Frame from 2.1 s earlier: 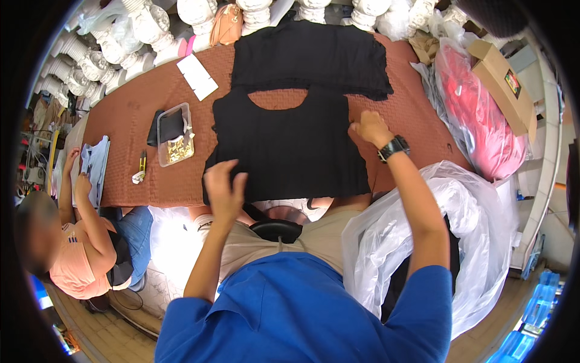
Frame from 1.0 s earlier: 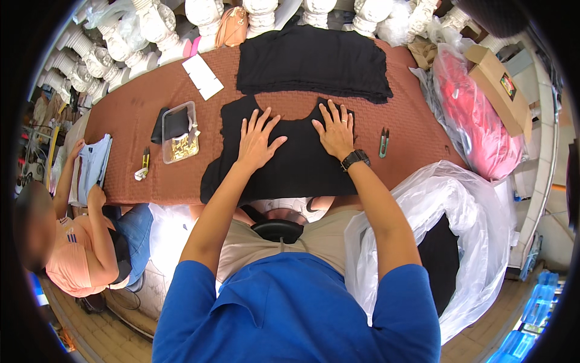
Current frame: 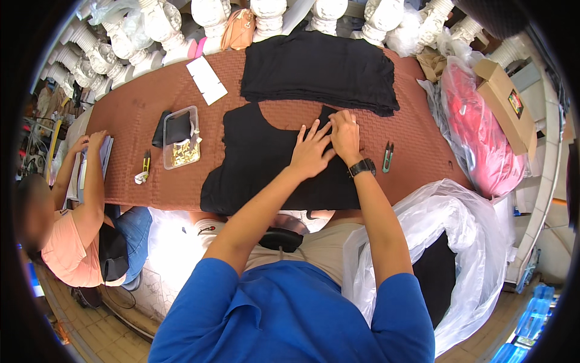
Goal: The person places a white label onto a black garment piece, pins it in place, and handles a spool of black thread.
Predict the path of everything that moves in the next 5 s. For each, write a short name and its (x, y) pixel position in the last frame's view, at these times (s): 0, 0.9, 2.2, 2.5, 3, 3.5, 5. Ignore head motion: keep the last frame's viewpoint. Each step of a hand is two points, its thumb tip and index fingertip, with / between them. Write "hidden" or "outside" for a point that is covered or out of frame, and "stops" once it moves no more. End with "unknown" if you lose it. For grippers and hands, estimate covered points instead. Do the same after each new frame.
white notched card template: (207, 81) (207, 73) (316, 147) stops
left hand: (336, 151)/(335, 133) (215, 84)/(197, 78) (311, 172)/(305, 153) (311, 169)/(305, 151) (305, 161)/(301, 146) (306, 164)/(302, 148) (305, 175)/(304, 150)
right hand: (331, 122)/(331, 118) (326, 131)/(332, 109) stops

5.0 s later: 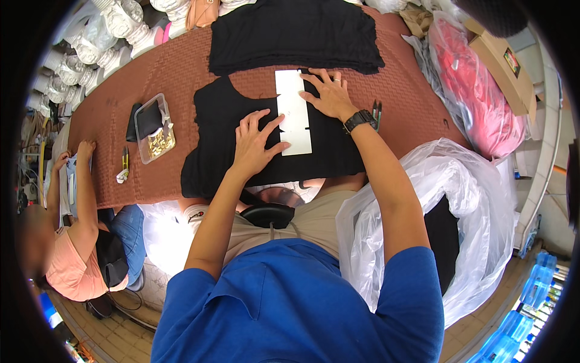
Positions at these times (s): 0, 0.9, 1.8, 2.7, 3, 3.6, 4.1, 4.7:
small gold metal label: hidden hidden hidden (251, 131) (261, 128) (312, 109) (311, 127) (309, 127)
left hand: (288, 145)/(284, 117) (300, 145)/(296, 120) (303, 144)/(297, 120) (302, 148)/(293, 123) (301, 146)/(293, 121) (301, 145)/(296, 120) (300, 145)/(301, 122) (299, 145)/(303, 125)
right hand: (303, 94)/(304, 76) (304, 88)/(305, 71) (160, 140)/(161, 139) (256, 136)/(253, 127) (266, 132)/(263, 126) (313, 113)/(312, 107) (314, 122)/(317, 121) (314, 125)/(321, 126)

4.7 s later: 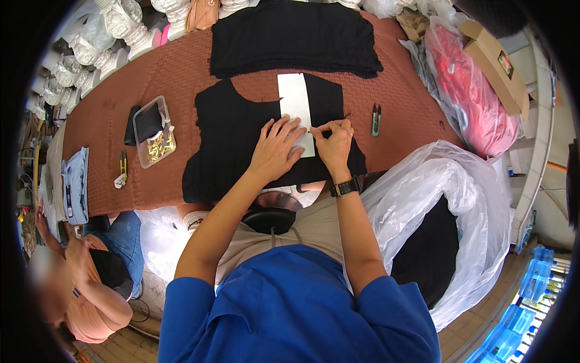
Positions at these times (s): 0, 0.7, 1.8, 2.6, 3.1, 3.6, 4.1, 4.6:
small piece of whitish tape: hidden hidden hidden (170, 119) (298, 104) (313, 130) stops
right hand: (315, 129)/(321, 130) (317, 128)/(324, 128) (263, 113)/(268, 109) (173, 119)/(175, 116) (299, 104)/(300, 101) (316, 126)/(314, 126) (314, 127)/(313, 119) (315, 127)/(310, 115)

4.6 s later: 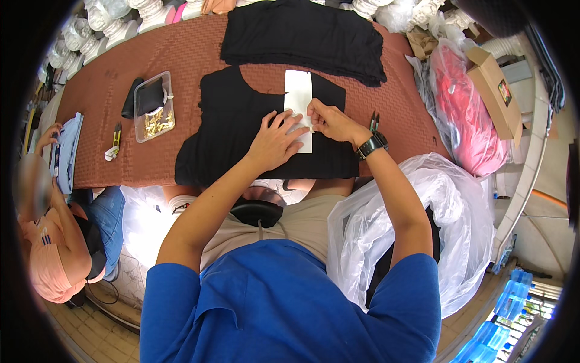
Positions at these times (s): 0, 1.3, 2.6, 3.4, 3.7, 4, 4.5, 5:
white notched card template: (298, 111) (298, 111) (300, 109) (189, 35) (197, 43) stops
right hand: (315, 125)/(312, 113) (324, 129)/(320, 118) (322, 132)/(318, 126) (316, 143)/(312, 131) (316, 153)/(313, 137) (309, 161)/(308, 145) (307, 164)/(308, 145) (312, 165)/(312, 149)

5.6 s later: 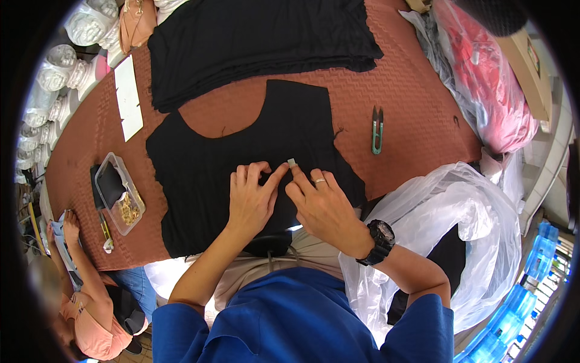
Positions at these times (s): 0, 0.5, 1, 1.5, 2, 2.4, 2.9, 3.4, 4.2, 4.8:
black garment piece: (249, 175) (249, 175) (249, 175) (249, 175) (249, 175) (249, 175) (249, 175) (250, 179) (233, 195) (222, 185)
small gold metal label: hidden hidden hidden hidden hidden hidden hidden (290, 148) (295, 158) (302, 170)
small piece of whitish tape: (292, 163) (293, 161) (292, 160) (291, 159) (292, 156) (292, 155) (292, 152) (290, 148) (295, 158) (302, 170)
left hand: (275, 183)/(286, 165) (275, 169)/(288, 156) (302, 185)/(299, 162) (300, 186)/(297, 165) (293, 182)/(295, 165) (293, 183)/(295, 168) (292, 184)/(295, 166) (182, 203)/(167, 192) (58, 156)/(57, 134) (144, 215)/(146, 203)
right hand: (300, 202)/(298, 189) (308, 204)/(303, 186) (322, 159)/(319, 137) (322, 159)/(320, 146) (294, 146)/(298, 140) (293, 148)/(299, 139) (291, 151)/(299, 140) (343, 151)/(352, 140) (428, 19)/(422, 14) (387, 153)/(380, 149)

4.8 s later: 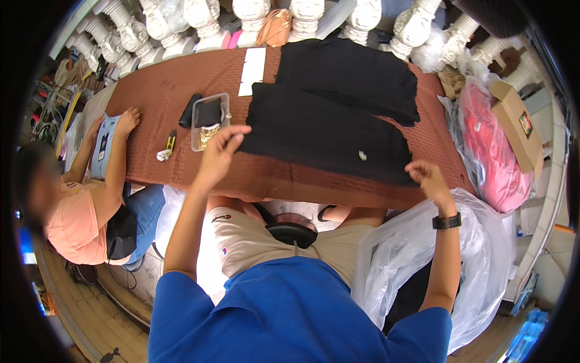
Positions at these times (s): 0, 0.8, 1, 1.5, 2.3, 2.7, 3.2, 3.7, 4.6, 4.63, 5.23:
black garment piece: (324, 134) (322, 148) stops
small gold metal label: (362, 155) (351, 175) stops
small piece of whitish tape: (362, 155) (351, 175) stops
sewing needle with black thread: hidden hidden (201, 100) (275, 136) (303, 149) (300, 157) (308, 156) (318, 152) (280, 157) (281, 155) (306, 138)
left hand: (241, 136)/(248, 131) (205, 108)/(201, 110) (204, 101)/(204, 104) (268, 135)/(272, 134) (297, 149)/(296, 151) (295, 154)/(295, 159) (283, 158)/(283, 165) (287, 223)/(284, 218) (275, 160)/(274, 156) (271, 156)/(270, 153) (237, 150)/(237, 152)
right hand: (410, 171)/(407, 169) (297, 184)/(298, 176) (273, 172)/(273, 155) (282, 140)/(282, 138) (312, 144)/(314, 146) (308, 149)/(309, 151) (318, 148)/(319, 150) (330, 144)/(329, 148) (290, 162)/(285, 162) (289, 162)/(285, 159) (310, 140)/(309, 139)

